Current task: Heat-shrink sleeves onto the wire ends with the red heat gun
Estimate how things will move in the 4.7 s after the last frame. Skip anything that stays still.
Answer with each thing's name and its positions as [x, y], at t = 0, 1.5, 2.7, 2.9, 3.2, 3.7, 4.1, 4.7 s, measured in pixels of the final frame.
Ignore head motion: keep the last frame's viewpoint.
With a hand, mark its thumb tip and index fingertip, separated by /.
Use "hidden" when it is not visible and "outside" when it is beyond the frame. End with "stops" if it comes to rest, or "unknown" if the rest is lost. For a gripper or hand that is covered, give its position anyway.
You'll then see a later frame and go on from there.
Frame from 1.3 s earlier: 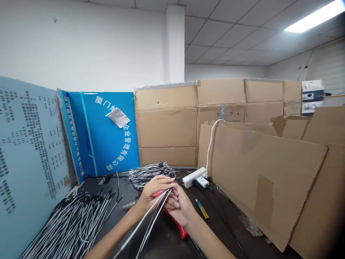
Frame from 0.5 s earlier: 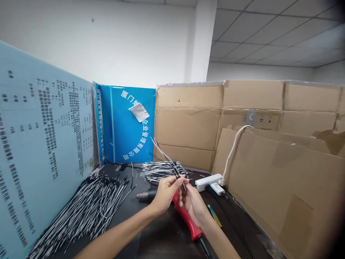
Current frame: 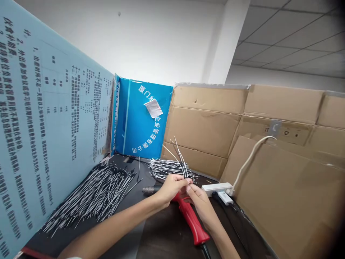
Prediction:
small bundle of black and white wires: [182, 167] [171, 185] [190, 207] [191, 207] [190, 207] [184, 209] [183, 211] [185, 212]
left hand: [193, 179]/[188, 189] [177, 159]/[179, 165] [201, 187]/[198, 197] [202, 188]/[200, 198] [201, 188]/[200, 199] [196, 191]/[188, 196] [191, 184]/[195, 171] [193, 180]/[196, 177]
right hand: [187, 185]/[181, 188] [190, 187]/[186, 178] [194, 178]/[187, 177] [195, 179]/[191, 179] [196, 182]/[193, 184] [193, 183]/[190, 184] stops

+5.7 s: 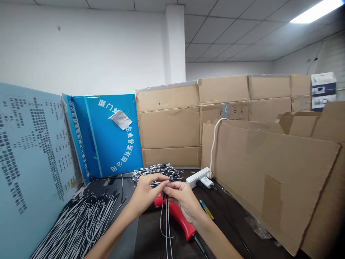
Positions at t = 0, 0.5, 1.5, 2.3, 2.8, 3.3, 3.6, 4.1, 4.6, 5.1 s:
small bundle of black and white wires: [166, 217] [171, 200] [173, 203] [167, 211] [186, 189] [172, 187] [171, 187] [168, 186] stops
left hand: [167, 182]/[170, 180] [169, 179]/[171, 177] [179, 198]/[181, 208] [174, 189]/[177, 195] [165, 178]/[180, 197] [167, 181]/[172, 179] [170, 184]/[174, 184] [167, 182]/[174, 186] [169, 184]/[173, 190] [170, 181]/[174, 184]
right hand: [164, 187]/[162, 187] [174, 177]/[174, 177] [181, 170]/[182, 172] [178, 190]/[168, 181] [181, 183]/[176, 176] [169, 199]/[166, 200] [169, 199]/[166, 201] [167, 199]/[168, 205] [165, 198]/[164, 202] [167, 196]/[165, 201]

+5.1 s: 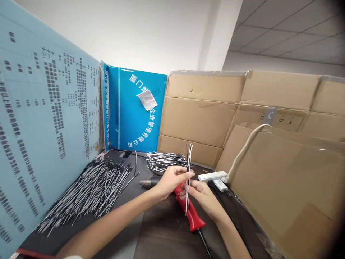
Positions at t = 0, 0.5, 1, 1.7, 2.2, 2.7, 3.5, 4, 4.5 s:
small bundle of black and white wires: [188, 178] [187, 180] [185, 181] [187, 180] [183, 183] stops
left hand: [194, 173]/[195, 176] [193, 172]/[189, 175] [189, 165]/[190, 170] [187, 164]/[187, 169] [178, 155]/[180, 156] [179, 154]/[180, 156] [184, 161]/[182, 164] [179, 156]/[180, 157] [187, 167]/[186, 169]
right hand: [185, 185]/[181, 189] [186, 185]/[182, 190] [183, 187]/[181, 193] [185, 185]/[182, 191] [181, 189]/[177, 194] [181, 189]/[177, 194] [180, 190]/[176, 194] [179, 190]/[175, 194] [181, 188]/[177, 192]

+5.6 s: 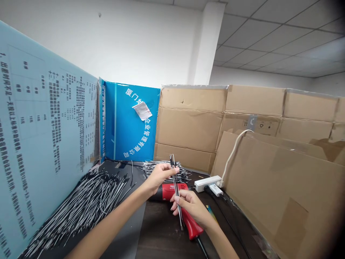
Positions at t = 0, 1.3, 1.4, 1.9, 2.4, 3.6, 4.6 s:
left hand: [180, 169]/[174, 175] [173, 163]/[175, 164] [174, 164]/[175, 164] [173, 163]/[174, 163] [172, 162]/[173, 162] [175, 164]/[177, 167] [183, 173]/[184, 179]
right hand: [175, 196]/[172, 202] [175, 196]/[172, 201] [175, 197]/[172, 202] [174, 197]/[171, 203] [174, 198]/[171, 203] [174, 196]/[170, 202] [182, 171]/[179, 172]

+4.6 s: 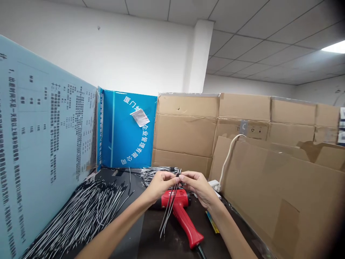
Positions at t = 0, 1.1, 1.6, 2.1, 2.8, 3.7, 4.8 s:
small bundle of black and white wires: [171, 199] [167, 196] [162, 191] [147, 176] [143, 177] [146, 178] [148, 179]
red heat gun: [174, 199] [174, 199] [174, 201] [203, 168] [191, 177] [192, 181] [193, 179]
left hand: [182, 179]/[183, 184] [180, 178]/[178, 181] [173, 170]/[172, 174] [156, 157]/[156, 160] [153, 160]/[152, 163] [155, 161]/[153, 166] [156, 161]/[154, 167]

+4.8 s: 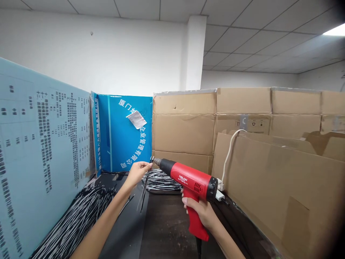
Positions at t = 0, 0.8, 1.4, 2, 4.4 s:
small bundle of black and white wires: [146, 182] [139, 193] [140, 194] [138, 195] hidden
red heat gun: [190, 181] [192, 183] [192, 184] [192, 184] [180, 201]
left hand: [153, 163]/[152, 169] [142, 170]/[139, 175] [142, 168]/[141, 176] [139, 168]/[140, 178] unknown
right hand: [183, 198]/[182, 193] [189, 206]/[182, 198] [188, 206]/[182, 199] [187, 206]/[182, 198] [177, 208]/[175, 211]

